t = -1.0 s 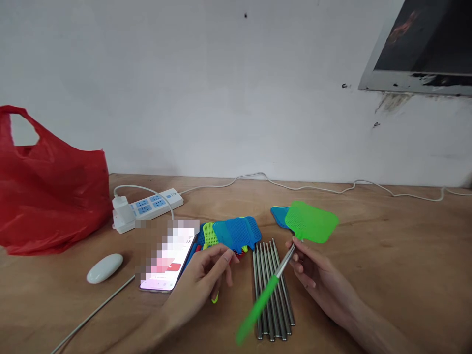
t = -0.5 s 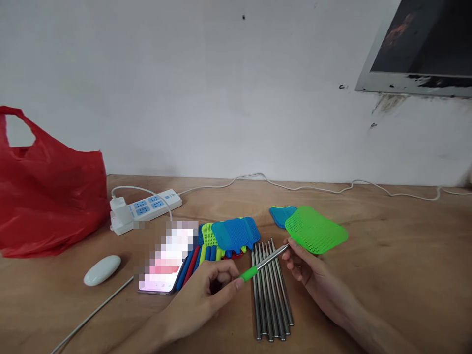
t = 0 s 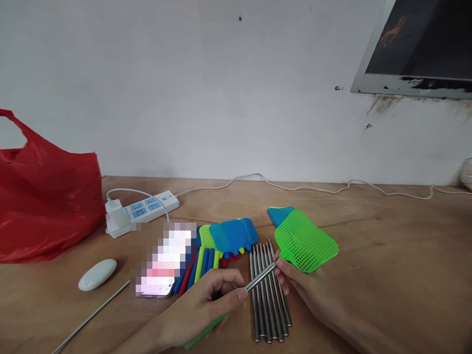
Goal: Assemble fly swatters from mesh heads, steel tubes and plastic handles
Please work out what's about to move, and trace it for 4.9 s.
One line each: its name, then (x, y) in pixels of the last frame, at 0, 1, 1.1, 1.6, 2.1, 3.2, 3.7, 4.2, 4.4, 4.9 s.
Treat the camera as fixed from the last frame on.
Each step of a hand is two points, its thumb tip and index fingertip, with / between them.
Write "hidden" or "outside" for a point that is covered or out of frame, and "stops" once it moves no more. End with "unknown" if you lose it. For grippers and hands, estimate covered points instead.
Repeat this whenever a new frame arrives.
green mesh swatter head: (306, 241) (308, 226) (306, 225) (312, 228) (299, 234) (311, 219) (299, 223) (299, 223) (292, 221) (252, 232)
green plastic handle: (212, 324) (200, 301) (201, 301) (211, 287) (219, 285) (220, 278) (226, 269) (226, 276) stops
steel tube: (261, 276) (255, 264) (255, 264) (257, 261) (253, 265) (271, 273) (269, 286) (268, 291) (279, 293) (312, 302)
left hand: (254, 291)/(243, 309) (236, 283)/(222, 302) (235, 284)/(221, 301) (232, 288)/(227, 304) (236, 284)/(236, 296) (232, 278)/(225, 297) (234, 253)/(231, 250) (222, 255)/(219, 252) (224, 257)/(220, 250) (219, 246)/(223, 242)
right hand: (277, 260)/(273, 262) (283, 239)/(283, 241) (284, 237)/(281, 241) (300, 231)/(299, 239) (288, 245)/(286, 260) (289, 233)/(284, 246) (280, 240)/(278, 255) (279, 241)/(278, 257) (281, 237)/(281, 258) (275, 253)/(284, 280)

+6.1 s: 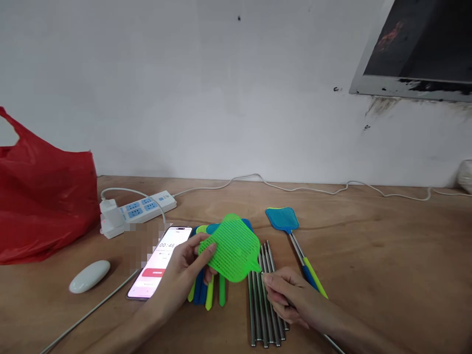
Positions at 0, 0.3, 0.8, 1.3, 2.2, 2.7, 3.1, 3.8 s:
green mesh swatter head: (230, 248) (228, 243) (233, 255) (239, 263) (233, 240) stops
steel tube: (304, 316) (309, 303) (311, 306) (313, 300) (304, 296) (310, 292) (292, 271) (283, 284)
left hand: (217, 241)/(217, 241) (218, 238)/(218, 237) (226, 247)/(221, 257) (231, 254)/(225, 266) (231, 276)/(236, 240) (233, 280)/(234, 250) (213, 283)/(234, 252) (235, 290)/(244, 268)
right hand: (263, 272)/(283, 303) (276, 258)/(288, 279) (273, 258)/(287, 284) (273, 256)/(265, 263) (264, 261)/(254, 247) (272, 247)/(263, 246) (293, 229)/(293, 254) (278, 252)/(272, 242)

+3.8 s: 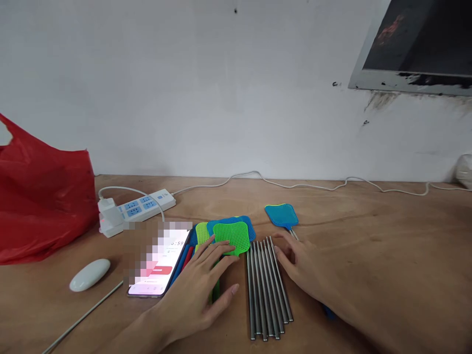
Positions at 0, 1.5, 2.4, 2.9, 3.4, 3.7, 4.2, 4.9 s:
steel tube: (282, 279) (275, 270) (284, 280) stops
yellow-green plastic handle: (306, 259) (306, 259) (306, 259) (306, 259) (306, 259) (306, 259) (326, 289) (321, 289)
blue mesh swatter head: (282, 215) (282, 215) (282, 215) (282, 215) (282, 215) (282, 215) (276, 216) (263, 219)
steel tube with blue handle: (328, 313) (328, 313) (328, 313) (328, 313) (328, 313) (328, 313) (311, 279) (306, 280)
bunch of steel tubes: (265, 292) (262, 286) (264, 280) stops
left hand: (234, 285)/(243, 264) (227, 267)/(228, 279) (236, 280)/(236, 245) (233, 275)/(227, 242) (221, 266)/(227, 243) (222, 266)/(229, 245) (227, 270)/(235, 258) (227, 268)/(235, 262)
right hand: (277, 248)/(271, 239) (244, 349)/(252, 306) (268, 260)/(259, 251) (246, 230)/(241, 218) (249, 240)/(241, 228) (285, 230)/(283, 230) (289, 235)/(288, 236) (294, 237)/(297, 241)

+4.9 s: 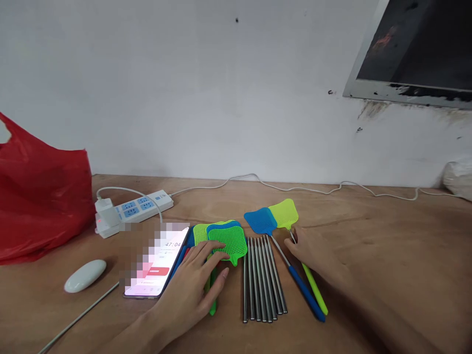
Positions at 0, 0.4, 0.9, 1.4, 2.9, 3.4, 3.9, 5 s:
yellow-green mesh swatter head: (284, 213) (280, 199) (297, 212) (303, 219) (303, 224) (302, 217) (305, 200) (272, 205)
yellow-green plastic handle: (315, 289) (325, 281) (250, 277) (236, 267) (235, 266) (243, 268) (222, 273) (208, 283)
steel tube: (295, 241) (298, 234) (272, 243) (266, 245) (263, 245) (271, 243) (275, 256) (302, 277)
left hand: (224, 269)/(232, 263) (224, 269)/(231, 264) (233, 283)/(234, 284) (235, 284)/(220, 301) (233, 271)/(228, 291) (241, 278)/(237, 296) (219, 292)/(226, 289) (211, 257)/(208, 244)
right hand: (290, 240)/(293, 243) (288, 217)/(289, 227) (278, 229)/(274, 240) (276, 236)/(272, 243) (275, 236)/(271, 242) (272, 235)/(267, 246) (287, 222)/(283, 235) (282, 230)/(274, 242)

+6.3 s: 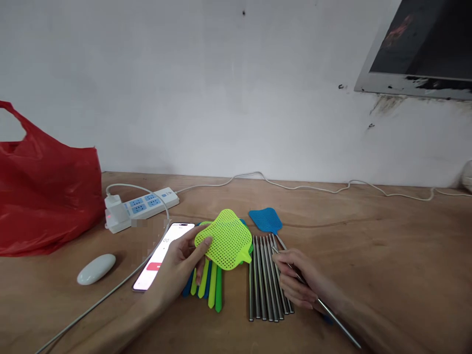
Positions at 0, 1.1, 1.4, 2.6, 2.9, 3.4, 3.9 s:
yellow-green mesh swatter head: (224, 239) (240, 239) (227, 237) (236, 242) stops
steel tube: (316, 299) (312, 291) (312, 286) (301, 271) (292, 267) (291, 277) (291, 277)
steel tube with blue handle: (282, 244) (282, 244) (282, 244) (282, 244) (282, 244) (282, 244) (310, 280)
left hand: (214, 236)/(215, 224) (229, 261)/(232, 241) (219, 242)/(219, 230) (230, 272)/(237, 252) stops
right hand: (276, 254)/(292, 276) (273, 249)/(261, 239) (277, 244)/(267, 239) (284, 230)/(286, 241) (280, 238)/(278, 227) (286, 242)/(288, 249) (291, 252)/(295, 254)

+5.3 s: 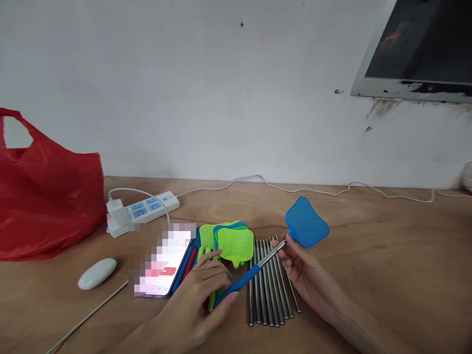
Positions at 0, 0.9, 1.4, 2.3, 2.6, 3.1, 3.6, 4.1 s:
blue mesh swatter head: (306, 222) (303, 239) (330, 226) (301, 239) stops
steel tube with blue handle: (253, 271) (240, 290) (237, 287) stops
left hand: (233, 291)/(233, 305) (240, 297)/(235, 312) (235, 295)/(226, 312) (238, 295)/(233, 309) (234, 295)/(234, 303) (234, 295)/(235, 303) (236, 293)/(236, 299) (238, 295)/(238, 302)
right hand: (284, 238)/(284, 241) (274, 260)/(269, 263) (297, 231)/(299, 238) (275, 253)/(269, 260) (276, 254)/(270, 260) (271, 258)/(266, 264) (275, 254)/(268, 260) (275, 257)/(267, 262)

